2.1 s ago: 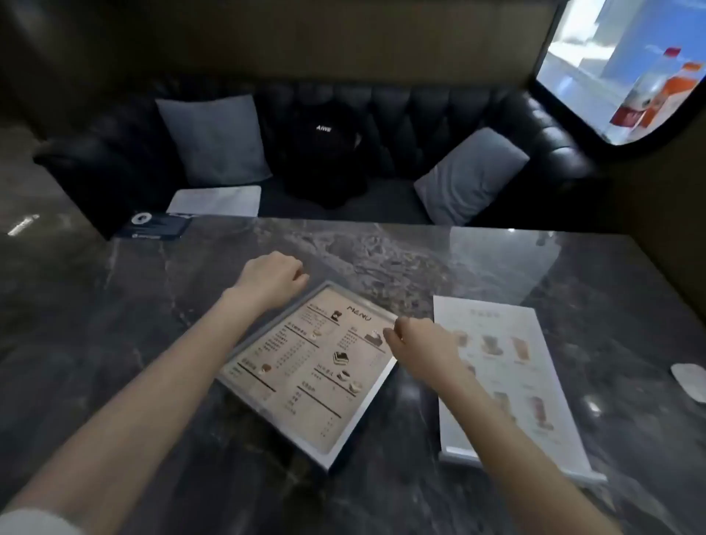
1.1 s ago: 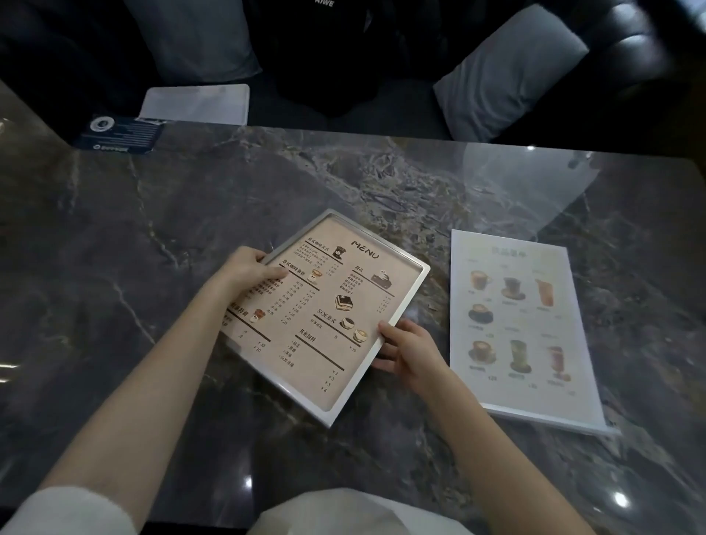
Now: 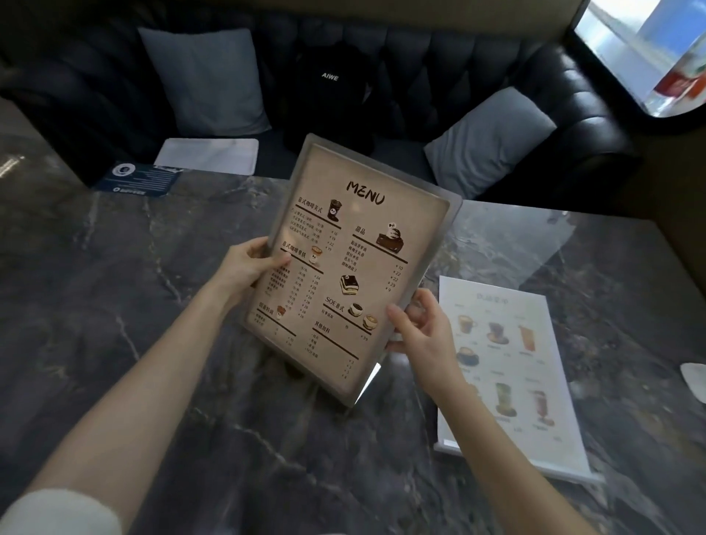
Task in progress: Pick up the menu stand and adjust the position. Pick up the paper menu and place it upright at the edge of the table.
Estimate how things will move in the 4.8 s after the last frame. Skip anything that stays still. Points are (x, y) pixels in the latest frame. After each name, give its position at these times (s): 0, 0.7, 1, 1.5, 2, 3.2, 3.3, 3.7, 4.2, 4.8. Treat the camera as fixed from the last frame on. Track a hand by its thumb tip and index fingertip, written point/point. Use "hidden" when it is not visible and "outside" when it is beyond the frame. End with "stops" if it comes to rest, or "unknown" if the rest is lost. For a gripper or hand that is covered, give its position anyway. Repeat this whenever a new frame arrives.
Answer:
brown metal-framed menu stand: (342, 267) (324, 282) (312, 289) (309, 290) (309, 310) stops
white paper drinks menu: (503, 373) (503, 373) (503, 373) (503, 373) (503, 373) (521, 369) (531, 356) (653, 308) outside outside
left hand: (290, 261)/(289, 245) (271, 277)/(273, 263) (263, 286)/(263, 271) (251, 288)/(246, 271) (350, 345)/(330, 309) (449, 402)/(441, 388) (457, 393)/(446, 377) (547, 338)/(541, 325) outside outside
right hand: (391, 305)/(392, 295) (363, 344)/(367, 331) (350, 362)/(349, 354) (348, 364)/(347, 354) (471, 358)/(467, 348) (568, 440)/(577, 421) (578, 433)/(580, 413) (685, 412)/(679, 376) outside outside

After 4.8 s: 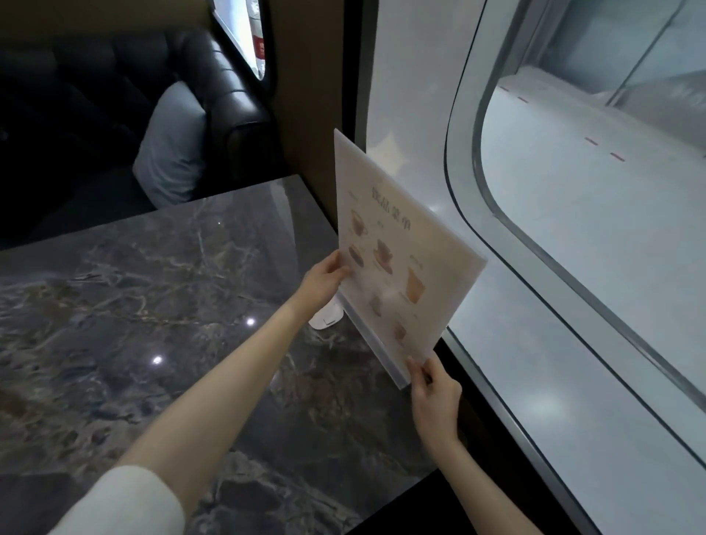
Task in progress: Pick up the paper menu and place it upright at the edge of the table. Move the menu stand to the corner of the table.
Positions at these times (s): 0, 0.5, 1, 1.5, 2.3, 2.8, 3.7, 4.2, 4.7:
white paper drinks menu: (392, 270) (410, 281) (405, 280) (416, 280) stops
left hand: (354, 266)/(360, 249) (366, 271)/(360, 257) (352, 293)/(349, 286) (263, 345)/(259, 354) outside outside outside outside outside
right hand: (410, 360)/(407, 351) (411, 369)/(412, 371) (410, 377)/(419, 372) (324, 374)/(329, 375) outside outside outside outside outside

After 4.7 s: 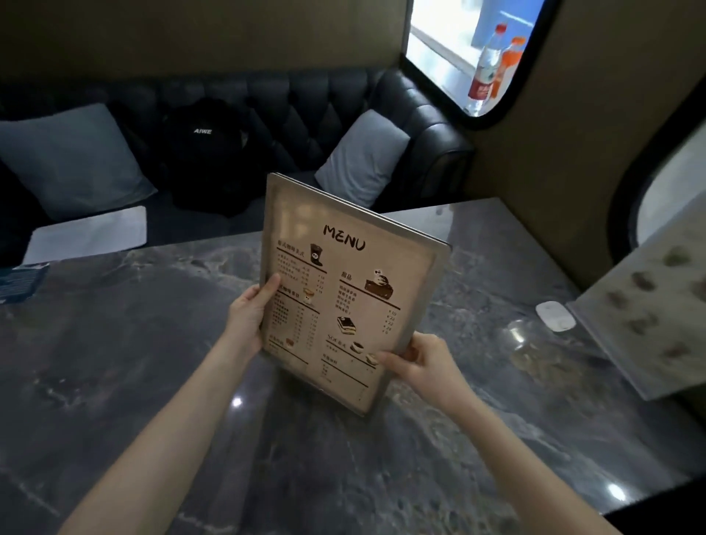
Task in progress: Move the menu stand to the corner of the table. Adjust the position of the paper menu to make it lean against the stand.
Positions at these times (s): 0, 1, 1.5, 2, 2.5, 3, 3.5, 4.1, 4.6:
brown metal-framed menu stand: (339, 298) (584, 235) (600, 201) (590, 199) (583, 202) (582, 207) (638, 201) (675, 200) (603, 206)
left hand: (281, 276)/(283, 283) (507, 219)/(506, 225) (543, 187)/(527, 198) (535, 189)/(530, 196) (530, 194)/(517, 203) (528, 209)/(516, 204) (579, 233)/(568, 239) (562, 250)/(547, 239) (529, 269)/(516, 275)
right hand: (376, 355)/(374, 341) (590, 291)/(585, 285) (589, 262)/(583, 259) (577, 258)/(572, 255) (576, 255)/(570, 251) (578, 253)/(573, 251) (611, 251)/(600, 241) (700, 166)/(677, 164) (646, 181)/(643, 184)

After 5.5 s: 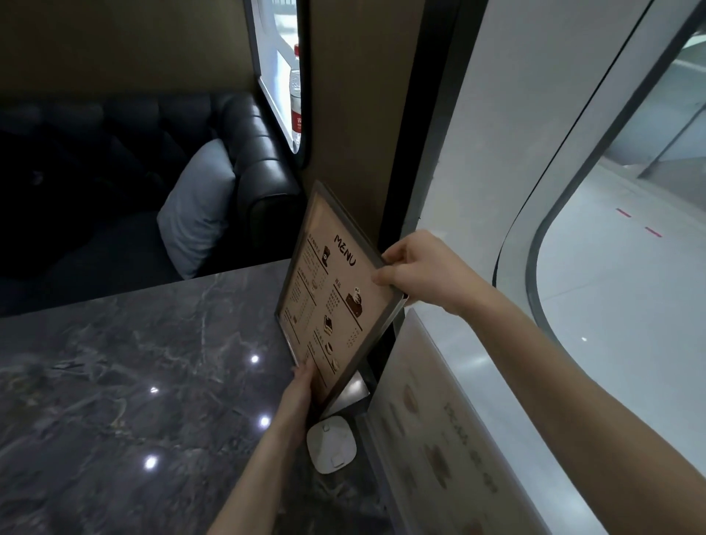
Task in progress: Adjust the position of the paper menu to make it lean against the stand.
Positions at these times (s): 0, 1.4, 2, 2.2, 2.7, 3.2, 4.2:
brown metal-framed menu stand: (334, 298) (349, 299) (357, 337) stops
white paper drinks menu: (436, 447) (436, 447) (442, 465) (442, 465) (454, 457) (430, 445) (437, 447)
left hand: (313, 354)/(316, 362) (327, 372)/(331, 384) (396, 494)/(380, 436) (404, 522)/(389, 466) outside/(392, 475) (375, 528)/(359, 468) (378, 516)/(368, 467)
right hand: (368, 267)/(371, 276) (396, 268)/(398, 285) (443, 352)/(426, 349) (445, 382)/(438, 352) (478, 362)/(465, 368) (463, 345)/(451, 347) (462, 335)/(453, 317)

